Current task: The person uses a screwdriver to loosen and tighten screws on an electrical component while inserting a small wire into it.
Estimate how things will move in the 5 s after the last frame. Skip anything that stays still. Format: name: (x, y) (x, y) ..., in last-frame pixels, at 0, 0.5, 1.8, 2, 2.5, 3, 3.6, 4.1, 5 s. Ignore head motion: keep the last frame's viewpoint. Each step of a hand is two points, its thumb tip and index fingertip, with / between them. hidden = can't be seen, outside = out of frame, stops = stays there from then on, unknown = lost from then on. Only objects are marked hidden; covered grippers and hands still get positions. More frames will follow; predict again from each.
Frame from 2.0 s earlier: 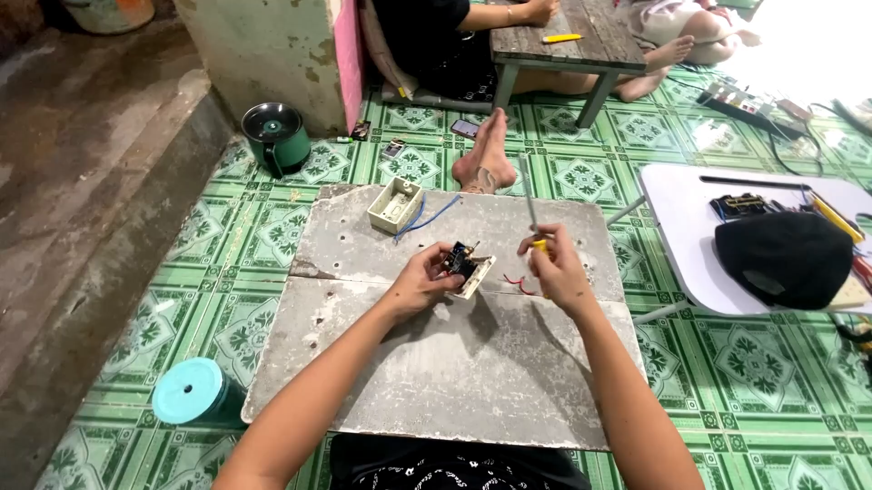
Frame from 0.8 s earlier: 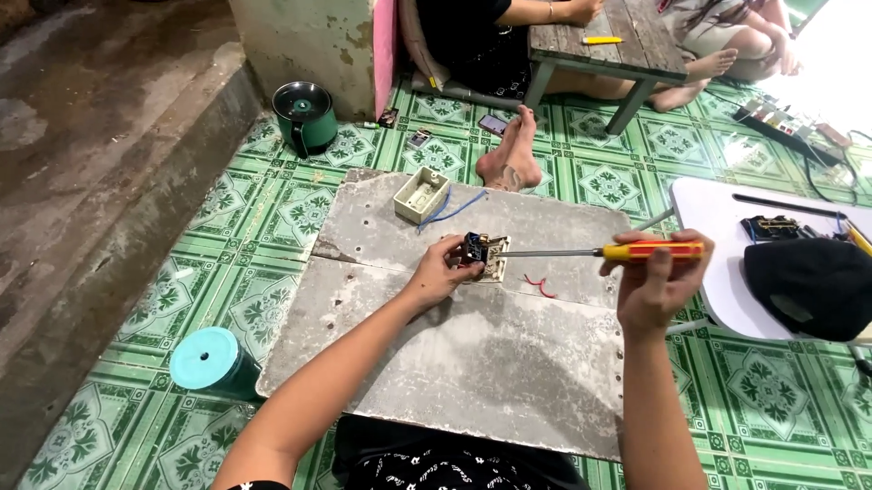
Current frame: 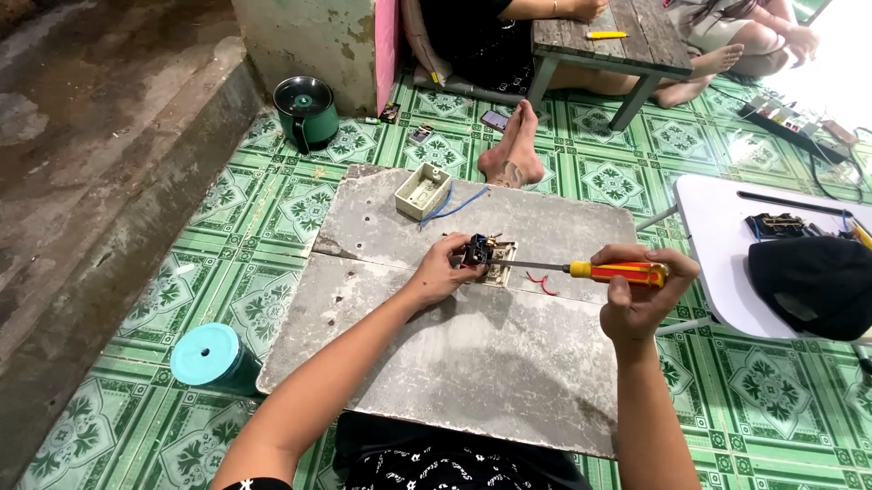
yellow and red screwdriver: (576, 268) (579, 266) (579, 265) (577, 263) (573, 260) (574, 257) (568, 250) stops
right hand: (615, 278)/(648, 260) (615, 280)/(653, 264) (615, 274)/(647, 263) (613, 268)/(645, 255) (597, 268)/(638, 251) (602, 271)/(641, 242) (593, 262)/(648, 225) (590, 259)/(643, 230) (592, 261)/(640, 223)

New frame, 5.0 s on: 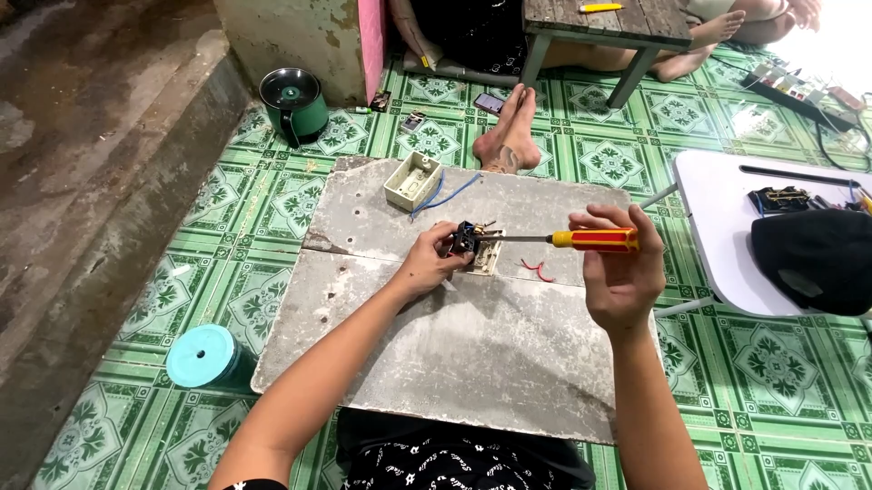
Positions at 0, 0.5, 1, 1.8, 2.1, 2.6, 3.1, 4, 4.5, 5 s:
right hand: (582, 248)/(629, 206) (586, 245)/(636, 206) (582, 244)/(638, 201) (580, 248)/(625, 211) (582, 248)/(629, 208) (582, 249)/(628, 211) (588, 245)/(629, 205) (591, 254)/(622, 210) (579, 252)/(617, 219) (572, 258)/(622, 233)

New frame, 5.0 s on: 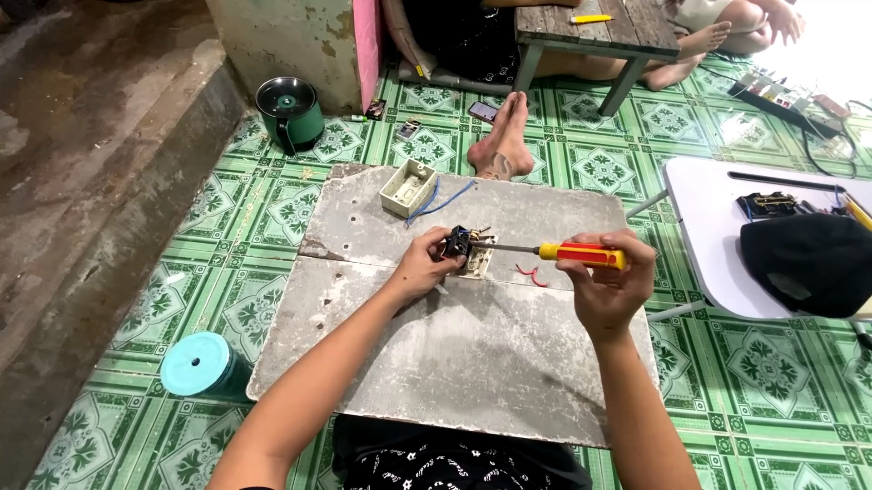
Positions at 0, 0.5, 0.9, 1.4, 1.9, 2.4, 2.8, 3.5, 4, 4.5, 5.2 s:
right hand: (565, 261)/(613, 236) (571, 252)/(616, 213) (594, 250)/(627, 220) (596, 252)/(620, 244) (579, 249)/(612, 241) (588, 244)/(621, 240) (589, 243)/(622, 238) (566, 255)/(601, 228) (573, 257)/(611, 223) (567, 260)/(610, 225) (578, 259)/(602, 223)

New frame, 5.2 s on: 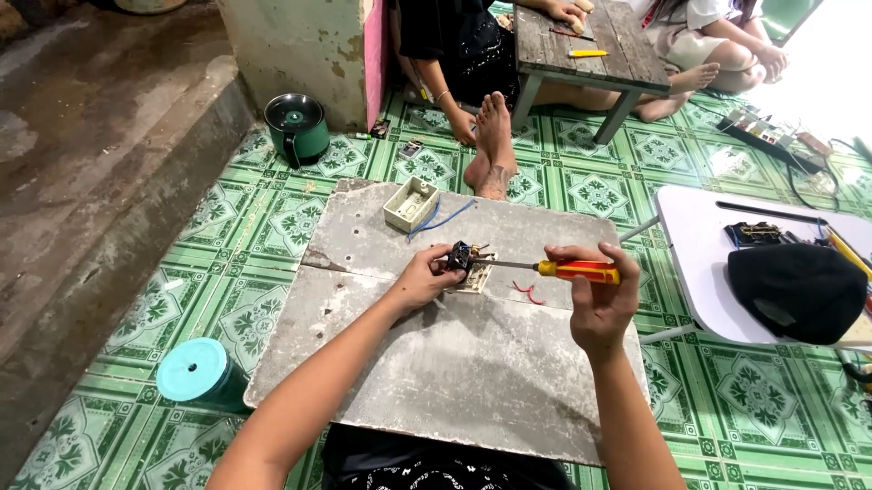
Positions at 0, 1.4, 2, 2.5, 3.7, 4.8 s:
right hand: (577, 275)/(600, 240) (577, 268)/(612, 232) (580, 271)/(618, 233) (590, 271)/(618, 232) (575, 279)/(608, 244) (568, 281)/(600, 249)

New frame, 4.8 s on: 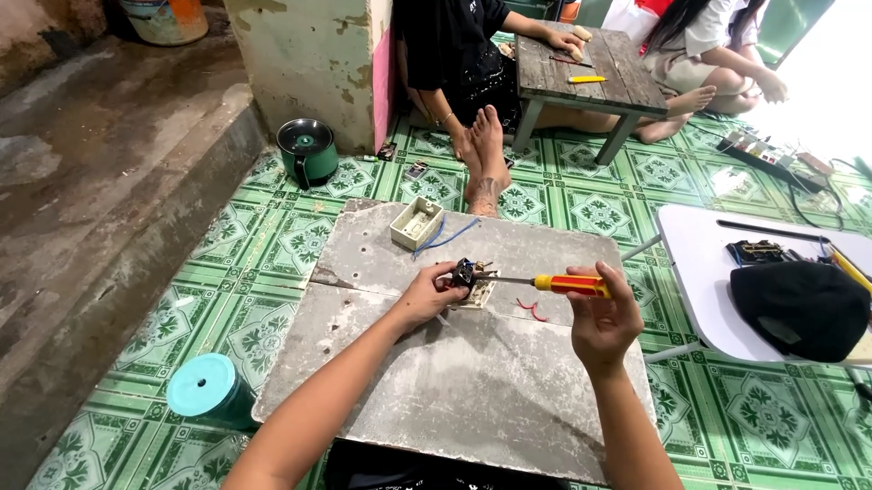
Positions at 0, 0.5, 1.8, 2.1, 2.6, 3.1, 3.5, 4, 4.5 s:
right hand: (569, 293)/(598, 263) (572, 293)/(601, 264) (566, 295)/(595, 272) (580, 296)/(604, 261) (571, 294)/(617, 266) (577, 283)/(600, 259) (580, 281)/(603, 256) stops

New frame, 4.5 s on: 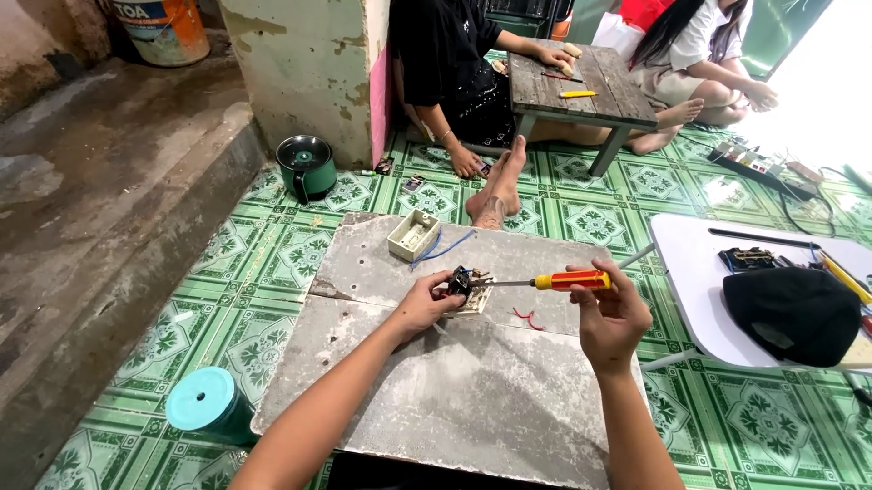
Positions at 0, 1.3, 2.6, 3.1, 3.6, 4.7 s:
right hand: (575, 286)/(595, 261) (577, 283)/(598, 268) (562, 292)/(586, 258) (575, 290)/(597, 245) (564, 290)/(578, 269) (565, 285)/(586, 270)

